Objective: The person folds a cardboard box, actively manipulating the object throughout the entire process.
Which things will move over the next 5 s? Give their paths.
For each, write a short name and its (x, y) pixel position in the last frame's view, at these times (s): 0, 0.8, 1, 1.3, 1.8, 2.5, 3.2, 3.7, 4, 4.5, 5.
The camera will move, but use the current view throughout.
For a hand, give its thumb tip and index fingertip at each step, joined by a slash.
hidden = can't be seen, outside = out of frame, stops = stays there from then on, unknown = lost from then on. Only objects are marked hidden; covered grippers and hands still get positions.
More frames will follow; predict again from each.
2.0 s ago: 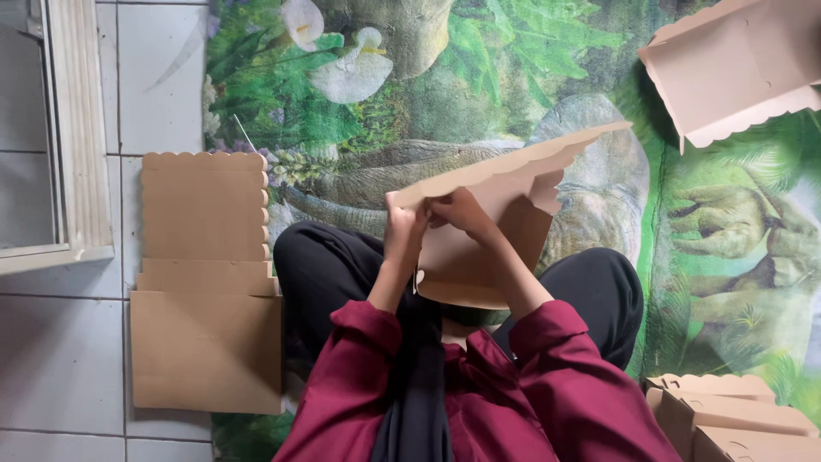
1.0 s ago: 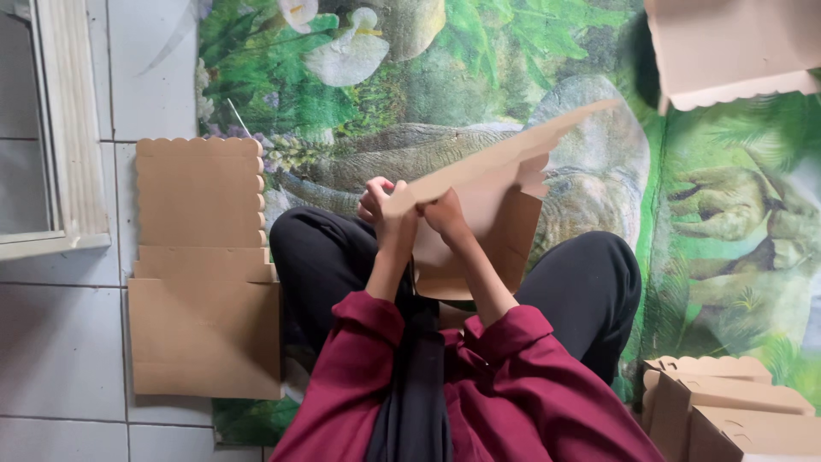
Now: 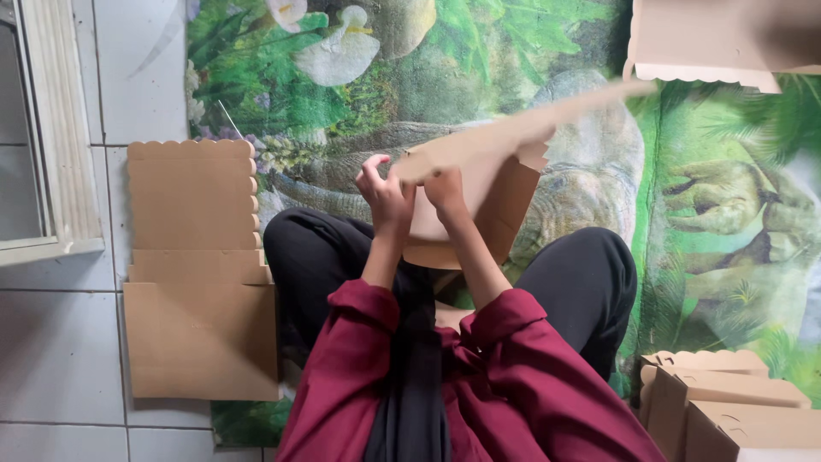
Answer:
brown cardboard box with scalloped lid: (475, 184) (469, 185) (469, 185) (467, 188) (456, 185) (454, 183) (453, 178) (450, 168) (452, 176) (457, 169) (460, 174)
left hand: (409, 177)/(399, 181) (401, 175)/(393, 180) (392, 183)/(390, 180) (407, 187)/(402, 190) (402, 188)/(393, 190) (399, 184)/(387, 187) (406, 191)/(386, 183) (462, 253)/(460, 244) (523, 287)/(505, 232) (501, 280)/(515, 235) (501, 281)/(519, 231)
right hand: (432, 183)/(426, 174) (420, 176)/(417, 160) (406, 177)/(409, 169) (417, 186)/(428, 183) (437, 191)/(445, 186) (508, 217)/(524, 209) (551, 195)/(537, 194) (529, 166)/(530, 165) (504, 172)/(509, 173) (519, 188)/(516, 177) (507, 189)/(508, 190)

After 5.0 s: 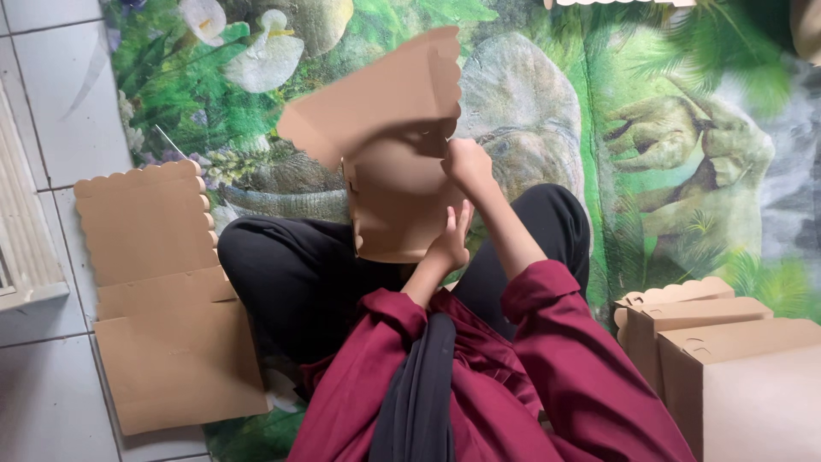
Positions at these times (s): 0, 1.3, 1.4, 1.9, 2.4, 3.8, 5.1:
brown cardboard box with scalloped lid: (398, 157) (390, 178) (392, 175) (393, 180) stops
left hand: (457, 254)/(466, 202) (434, 174)/(429, 175) (434, 177)/(432, 179) (440, 181)/(435, 178) (440, 181)/(436, 184) (449, 180)/(440, 178) (430, 180)/(429, 182)
right hand: (447, 164)/(449, 164) (437, 193)/(437, 179) (450, 184)/(449, 175) (454, 174)/(462, 175) (445, 175)/(449, 176) (440, 176)/(446, 174) (448, 173)/(453, 170)

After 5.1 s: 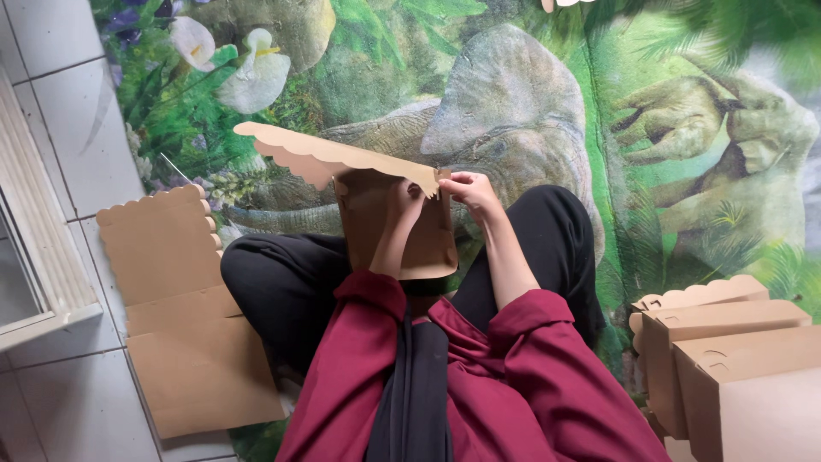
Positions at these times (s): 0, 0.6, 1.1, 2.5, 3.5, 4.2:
brown cardboard box with scalloped lid: (385, 198) (400, 197) (406, 202) (403, 171) (389, 163) (397, 165)
left hand: (423, 189)/(422, 190) (444, 179)/(446, 176) (447, 168)/(455, 167) (437, 153)/(438, 152) (356, 232)/(331, 214) (363, 239)/(348, 223)
right hand: (437, 183)/(444, 178) (449, 187)/(460, 181) (452, 168)/(460, 172) (447, 139)/(454, 144) (433, 151)/(445, 171) (421, 155)/(441, 155)

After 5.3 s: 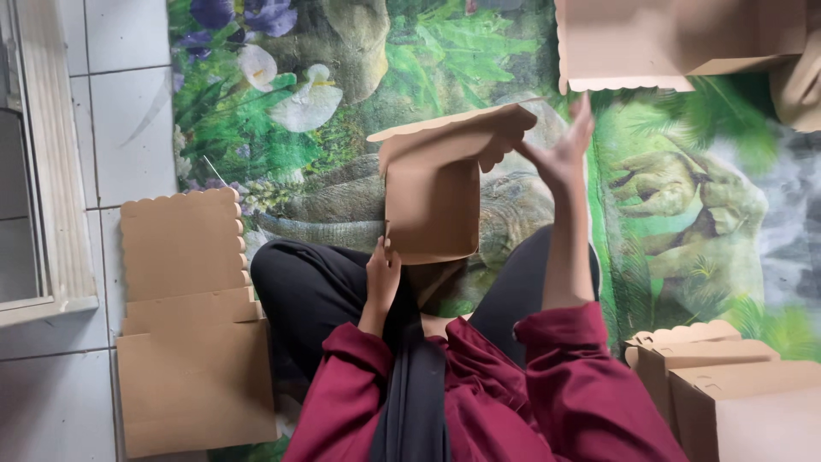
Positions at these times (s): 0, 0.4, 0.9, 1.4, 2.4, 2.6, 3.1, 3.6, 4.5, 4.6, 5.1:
brown cardboard box with scalloped lid: (436, 184) (429, 196) (443, 214) (447, 207) (463, 216) (463, 216) (451, 214) (451, 209) (454, 205) stops
left hand: (390, 251)/(381, 236) (413, 262)/(392, 238) (381, 258)/(368, 238) (406, 245)/(404, 243) (435, 265)/(441, 258) (440, 261)/(447, 257) (437, 256)/(439, 255) stops
right hand: (512, 142)/(588, 91) (470, 143)/(458, 137) (481, 255)/(464, 240) (508, 240)/(486, 218) (451, 271)/(459, 264) (457, 267)/(464, 260) (453, 269)/(459, 253) (454, 259)/(464, 245) (451, 253)/(457, 248) stops

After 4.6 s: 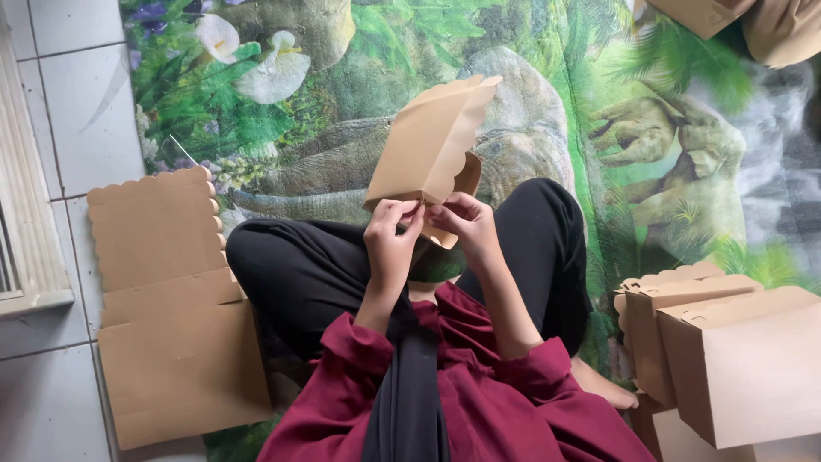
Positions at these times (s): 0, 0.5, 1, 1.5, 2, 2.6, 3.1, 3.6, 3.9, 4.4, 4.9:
brown cardboard box with scalloped lid: (431, 157) (431, 155) (428, 157) (431, 155) (432, 157) (452, 176) (446, 175) (395, 173) (398, 178) (399, 189) (402, 185)
left hand: (422, 207)/(418, 206) (421, 208)/(419, 208) (418, 206)/(415, 209) (418, 204)/(415, 206) (421, 206)/(418, 208) (417, 206)/(416, 204) (415, 201)/(407, 204) (387, 197)/(378, 208) (385, 209)/(376, 218) (388, 213)/(377, 211) (396, 215)/(387, 216)
right hand: (428, 208)/(434, 206) (430, 210)/(436, 210) (428, 204)/(426, 200) (422, 209)/(430, 202) (425, 206)/(429, 195) (426, 212)/(428, 200) (418, 204)/(427, 201) (400, 194)/(407, 187) (396, 203)/(400, 199) (396, 214)/(404, 215) (402, 214)/(410, 208)

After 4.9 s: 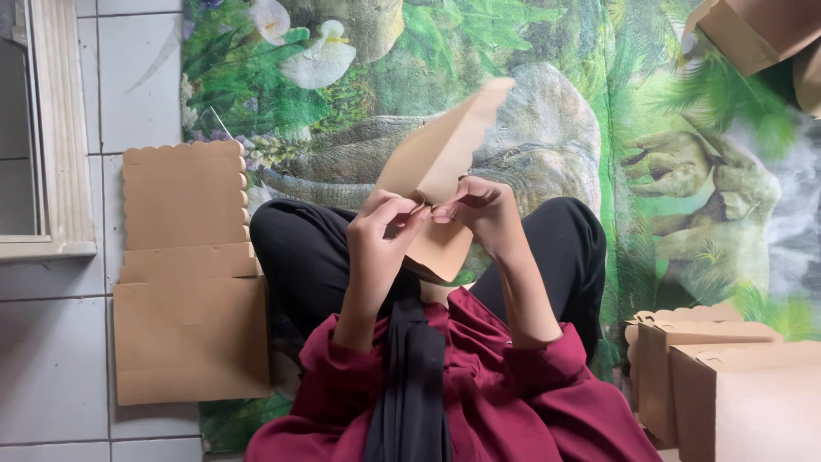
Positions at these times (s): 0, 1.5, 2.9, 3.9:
right hand: (431, 211)/(440, 207) (427, 213)/(431, 204) (434, 219)/(449, 222) (435, 211)/(436, 201)

